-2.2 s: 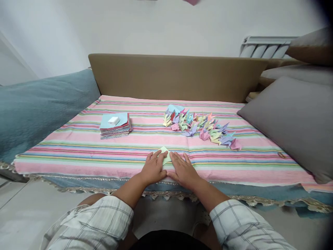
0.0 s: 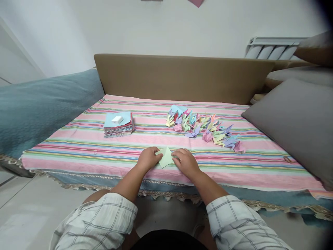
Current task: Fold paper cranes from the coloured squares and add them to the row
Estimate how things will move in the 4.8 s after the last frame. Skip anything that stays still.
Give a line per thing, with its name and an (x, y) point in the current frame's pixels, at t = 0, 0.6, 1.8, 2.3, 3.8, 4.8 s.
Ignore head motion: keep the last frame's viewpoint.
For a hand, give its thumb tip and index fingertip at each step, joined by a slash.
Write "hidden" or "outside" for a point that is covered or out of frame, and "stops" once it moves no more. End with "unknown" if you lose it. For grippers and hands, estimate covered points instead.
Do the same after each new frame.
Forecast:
left hand: (161, 155)/(160, 155) (152, 157)/(160, 155) (167, 173)/(164, 162) (166, 164)/(167, 147) (170, 157)/(170, 150) (170, 162)/(173, 150)
right hand: (174, 158)/(171, 155) (172, 160)/(170, 157) (171, 161)/(169, 154) (171, 161)/(169, 153) (173, 162)/(173, 160) (175, 163)/(174, 145)

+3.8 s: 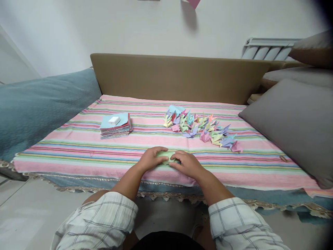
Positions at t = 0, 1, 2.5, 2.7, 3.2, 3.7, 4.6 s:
left hand: (168, 158)/(168, 151) (168, 163)/(170, 150) (171, 166)/(172, 155) (170, 158)/(170, 151) (169, 158)/(169, 158) (168, 160)/(168, 160) (167, 161)/(167, 160)
right hand: (170, 164)/(170, 161) (172, 164)/(172, 146) (176, 155)/(172, 153) (176, 155)/(174, 155) (177, 156)/(174, 155) (178, 157)/(172, 157) (173, 160)/(176, 163)

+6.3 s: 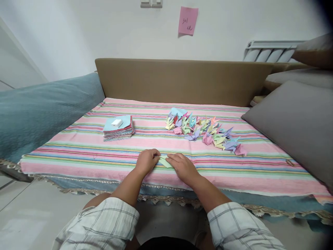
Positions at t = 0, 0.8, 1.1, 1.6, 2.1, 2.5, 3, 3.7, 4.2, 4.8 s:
light green origami paper: (164, 161) (163, 161) (163, 161) (171, 162) stops
left hand: (158, 157)/(160, 157) (152, 157)/(158, 157) (150, 154)/(156, 147) (170, 180)/(172, 163) (171, 181)/(174, 163) stops
right hand: (172, 164)/(165, 159) (172, 165)/(165, 160) (172, 165)/(165, 160) (176, 163)/(175, 159) (181, 161)/(178, 160) (184, 163)/(180, 160) (183, 162)/(179, 161) (183, 162)/(178, 162) (184, 163)/(178, 163) (179, 156)/(187, 165)

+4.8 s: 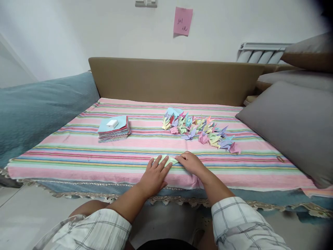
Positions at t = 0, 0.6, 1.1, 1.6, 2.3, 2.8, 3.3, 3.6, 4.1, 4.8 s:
right hand: (176, 156)/(183, 165) (178, 157)/(181, 165) (178, 156)/(179, 164) (176, 156)/(179, 164) (175, 159)/(179, 164) (177, 159)/(179, 163) (188, 158)/(182, 154) (168, 178)/(166, 161) (174, 179)/(174, 163) (165, 179)/(166, 159)

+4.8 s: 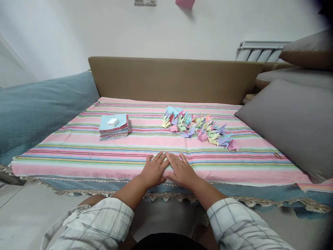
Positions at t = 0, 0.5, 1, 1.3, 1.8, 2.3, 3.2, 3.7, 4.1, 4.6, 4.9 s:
left hand: (165, 178)/(172, 159) (165, 175)/(165, 153) (162, 177)/(164, 160) (162, 179)/(167, 163) (150, 178)/(158, 160) (165, 172)/(167, 158) (164, 176)/(164, 155) (163, 164)/(163, 164) (163, 162)/(161, 164) stops
right hand: (165, 176)/(165, 156) (165, 177)/(165, 158) (167, 176)/(165, 163) (172, 171)/(170, 162) (178, 166)/(175, 160) (177, 165)/(175, 161) (170, 171)/(168, 156) (170, 163)/(168, 162) (169, 163)/(170, 162) (168, 160)/(169, 161) (167, 159)/(169, 161)

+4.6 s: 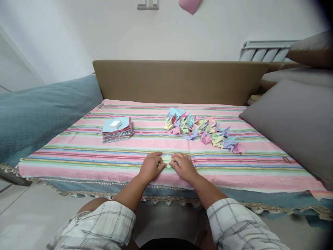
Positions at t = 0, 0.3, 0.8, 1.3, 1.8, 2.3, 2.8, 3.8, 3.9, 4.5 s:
left hand: (165, 164)/(163, 165) (165, 163)/(163, 165) (164, 164)/(163, 163) (164, 165)/(170, 163) (170, 173)/(175, 167) (177, 175)/(172, 167) (164, 168)/(168, 169) (169, 167)/(169, 168) stops
right hand: (170, 162)/(171, 164) (170, 161)/(172, 164) (172, 161)/(171, 160) (174, 162)/(170, 159) (179, 161)/(172, 159) (178, 161)/(170, 159) (177, 166)/(172, 164) (176, 164)/(174, 166) stops

